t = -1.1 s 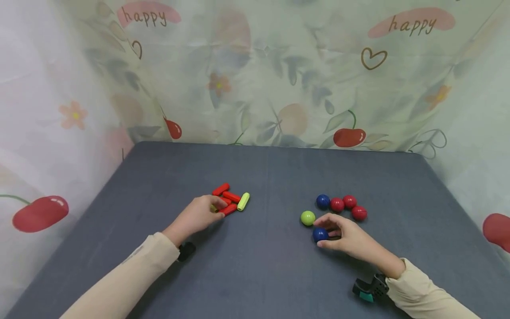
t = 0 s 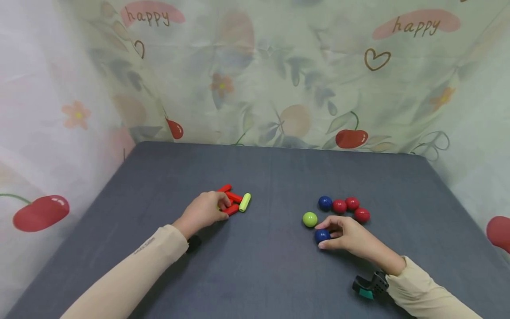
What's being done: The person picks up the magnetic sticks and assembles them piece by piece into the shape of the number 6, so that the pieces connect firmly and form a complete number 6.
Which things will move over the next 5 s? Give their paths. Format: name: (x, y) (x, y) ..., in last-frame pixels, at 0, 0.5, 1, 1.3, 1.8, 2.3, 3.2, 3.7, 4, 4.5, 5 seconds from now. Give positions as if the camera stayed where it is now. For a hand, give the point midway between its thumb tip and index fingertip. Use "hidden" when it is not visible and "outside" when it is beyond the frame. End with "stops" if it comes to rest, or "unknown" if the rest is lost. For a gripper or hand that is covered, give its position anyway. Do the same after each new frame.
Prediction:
red magnetic stick: (230, 210) (230, 204) (268, 187) (278, 196) (275, 206) stops
blue magnetic ball: (322, 236) (323, 236) (323, 236) (322, 236) (322, 236) (322, 235) (323, 236) (309, 201) (297, 197) (291, 205) (291, 208)
left hand: (230, 211) (230, 204) (266, 188) (277, 197) (273, 206) stops
right hand: (315, 234) (315, 235) (315, 234) (315, 234) (315, 234) (314, 234) (315, 233) (302, 199) (292, 195) (286, 202) (287, 205)

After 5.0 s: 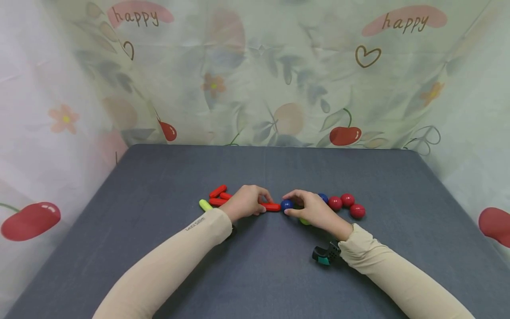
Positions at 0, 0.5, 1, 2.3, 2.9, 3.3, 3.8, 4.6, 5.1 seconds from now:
lime green magnetic ball: (304, 221) (304, 221) (304, 221) (304, 221) (304, 221) (306, 217) (285, 220) (270, 227) (271, 227)
right hand: (282, 204) (282, 204) (282, 204) (292, 204) (303, 215) (302, 214) (283, 218) (268, 225) (268, 225)

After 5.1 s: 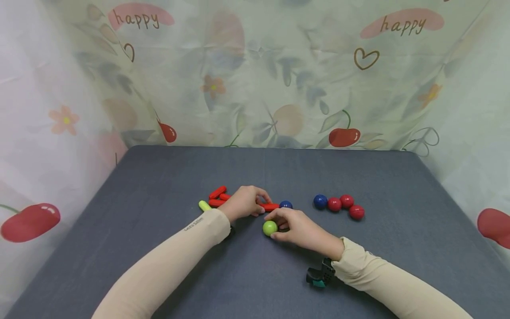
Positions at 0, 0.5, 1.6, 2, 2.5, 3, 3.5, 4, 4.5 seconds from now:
lime green magnetic ball: (270, 228) (270, 228) (270, 229) (270, 229) (270, 229) (270, 229) (270, 227) (258, 206) (254, 206)
left hand: (267, 206) (267, 206) (268, 206) (267, 206) (266, 201) (276, 220) (274, 225) (262, 203) (257, 203)
right hand: (268, 226) (268, 226) (283, 204) stops

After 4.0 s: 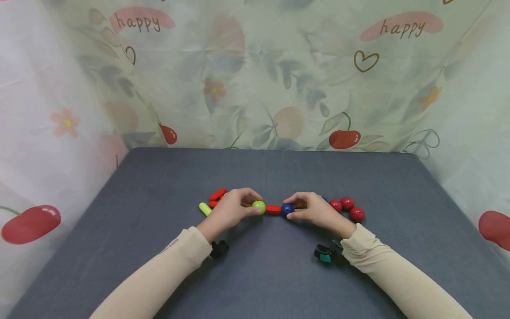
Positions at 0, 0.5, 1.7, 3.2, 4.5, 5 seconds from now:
lime green magnetic stick: (206, 209) (206, 209) (206, 209) (206, 209) (208, 214) (226, 217)
left hand: (262, 205) (258, 205) (257, 210) (216, 191) (209, 213) (227, 217)

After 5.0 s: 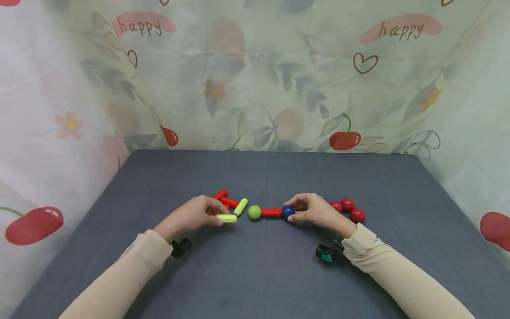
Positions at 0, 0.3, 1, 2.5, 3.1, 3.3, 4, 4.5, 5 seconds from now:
lime green magnetic stick: (226, 218) (233, 224) (245, 230) (255, 227) stops
left hand: (227, 218) (234, 224) (246, 230) (255, 227) stops
right hand: (285, 210) (285, 210) (286, 210) (286, 210) (286, 210) (286, 210) (309, 195) (344, 194) (351, 206)

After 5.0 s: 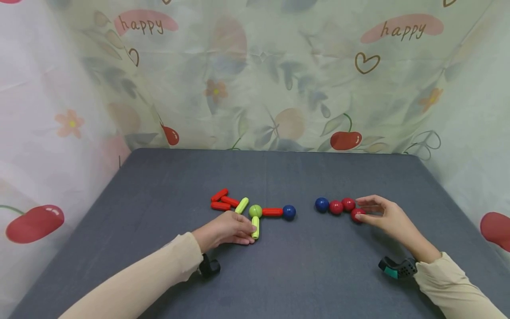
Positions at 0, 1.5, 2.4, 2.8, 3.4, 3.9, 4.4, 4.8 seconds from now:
red magnetic ball: (359, 215) (340, 211) (285, 228) (270, 237) (258, 243) stops
right hand: (352, 206) (332, 208) (281, 225) (266, 235) (256, 241) stops

